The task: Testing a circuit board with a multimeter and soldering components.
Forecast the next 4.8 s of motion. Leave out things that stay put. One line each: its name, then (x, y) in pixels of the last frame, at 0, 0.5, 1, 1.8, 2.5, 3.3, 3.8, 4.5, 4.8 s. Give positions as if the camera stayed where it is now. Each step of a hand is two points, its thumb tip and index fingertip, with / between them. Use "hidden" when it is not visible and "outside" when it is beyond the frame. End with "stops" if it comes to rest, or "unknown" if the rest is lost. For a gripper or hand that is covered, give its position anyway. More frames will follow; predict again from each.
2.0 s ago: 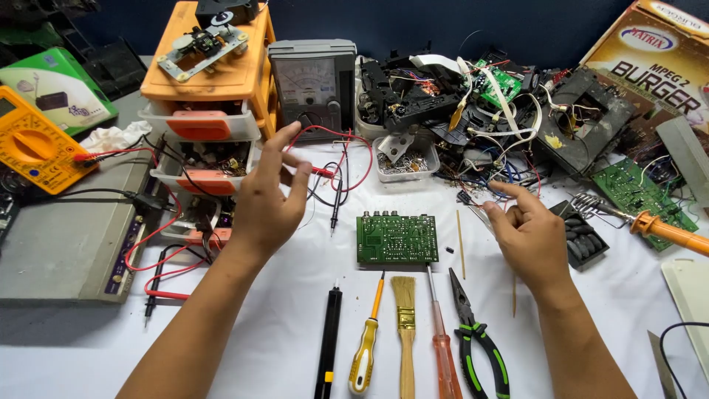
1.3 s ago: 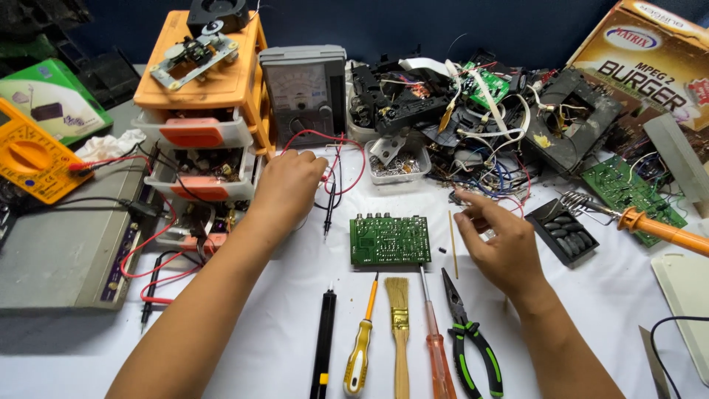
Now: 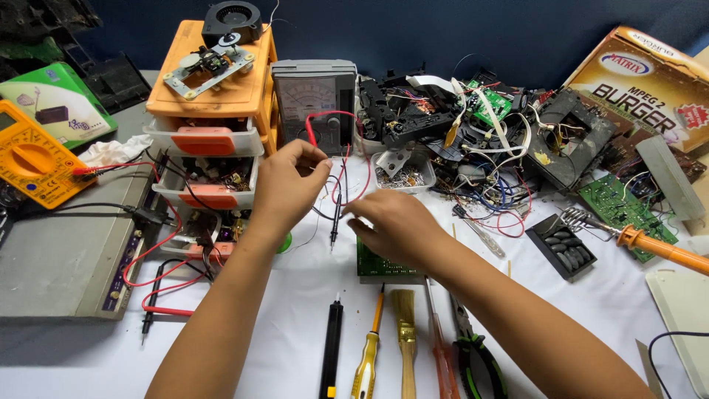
red multimeter probe: (312, 139) (299, 139) (290, 127) (360, 220) (360, 230) stops
black multimeter probe: (337, 218) (312, 208) (440, 164) (473, 213) (468, 226) (463, 228) (458, 234) stops
left hand: (327, 164)/(326, 160) (310, 143)/(302, 125) (304, 137)/(291, 117) (373, 234)/(362, 215) (375, 242)/(367, 230) stops
right hand: (354, 222)/(352, 215) (328, 210)/(325, 181) (442, 184)/(434, 158) (467, 218)/(470, 207) (450, 233)/(458, 227) (443, 237)/(449, 229) (433, 244)/(443, 236) stops

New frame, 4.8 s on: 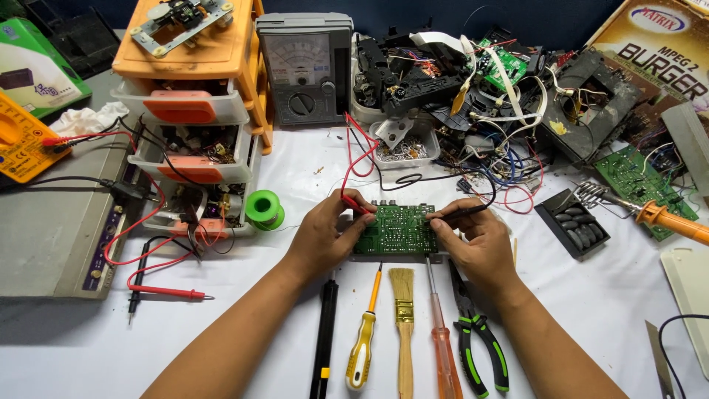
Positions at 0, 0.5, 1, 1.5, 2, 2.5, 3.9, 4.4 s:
red multimeter probe: (354, 205) (355, 204) (347, 193) (347, 197) (320, 173) (361, 162) (495, 205) (480, 202)
black multimeter probe: (458, 213) (458, 212) (477, 190) (386, 191) (307, 167) (321, 188) (320, 180) (320, 188)
left hand: (372, 219)/(366, 205) (372, 217)/(366, 203) (366, 210)/(364, 186) (358, 203)/(370, 191) (327, 188)/(331, 163) (318, 182)/(318, 158) (336, 188)/(336, 179) (342, 195)/(341, 170)
right hand: (432, 221)/(442, 214) (433, 221)/(443, 213) (459, 207)/(461, 179) (385, 201)/(381, 186) (327, 197)/(318, 188) (357, 176)/(347, 172) (481, 208)/(482, 204) (463, 212)/(461, 201)

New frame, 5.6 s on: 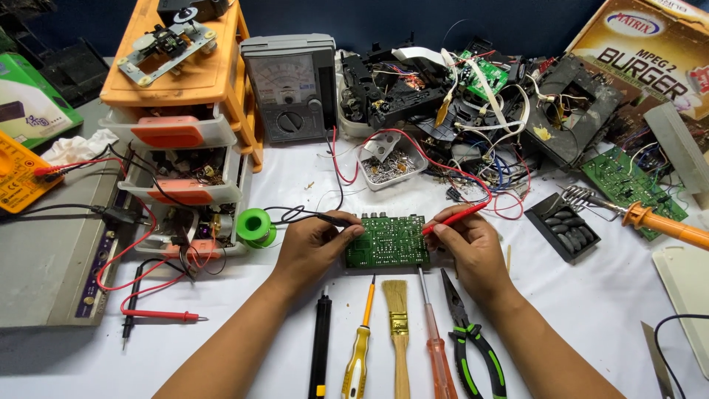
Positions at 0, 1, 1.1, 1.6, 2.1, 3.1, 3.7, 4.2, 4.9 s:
red multimeter probe: (454, 218) (451, 217) (450, 218) (451, 217) (450, 217) (460, 216) (444, 227) stops
right hand: (437, 230)/(435, 223) (433, 227)/(432, 220) (434, 228)/(432, 220) (433, 227)/(432, 220) (433, 228)/(432, 221) (437, 227)/(438, 220) (426, 239)/(426, 228) stops

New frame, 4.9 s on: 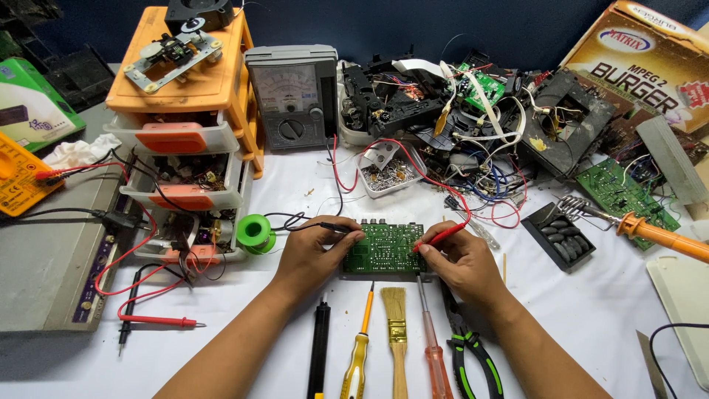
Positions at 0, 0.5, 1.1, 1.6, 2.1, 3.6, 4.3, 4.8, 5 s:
red multimeter probe: (441, 236) (442, 237) (441, 237) (440, 237) (458, 229) (447, 233) stops
right hand: (423, 245)/(423, 237) (421, 246)/(422, 239) (423, 247)/(423, 241) (422, 246)/(421, 239) (436, 236)/(437, 231) (428, 242)/(429, 235) stops

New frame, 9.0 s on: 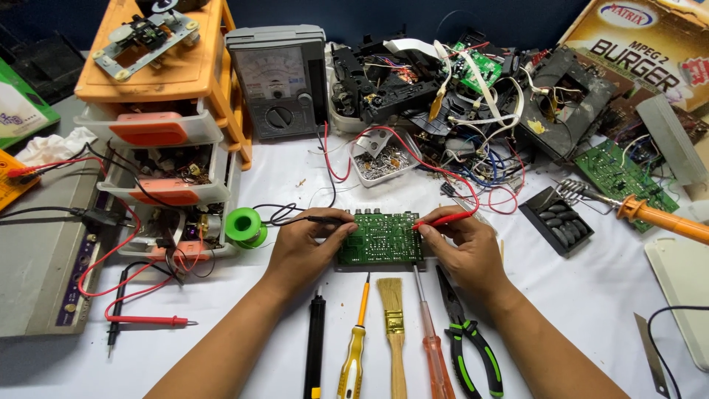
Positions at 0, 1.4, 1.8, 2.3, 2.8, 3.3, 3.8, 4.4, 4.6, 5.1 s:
right hand: (423, 228)/(424, 220) (429, 224)/(431, 217) (435, 219)/(436, 215) (435, 219)/(438, 214) (432, 220)/(435, 214) stops

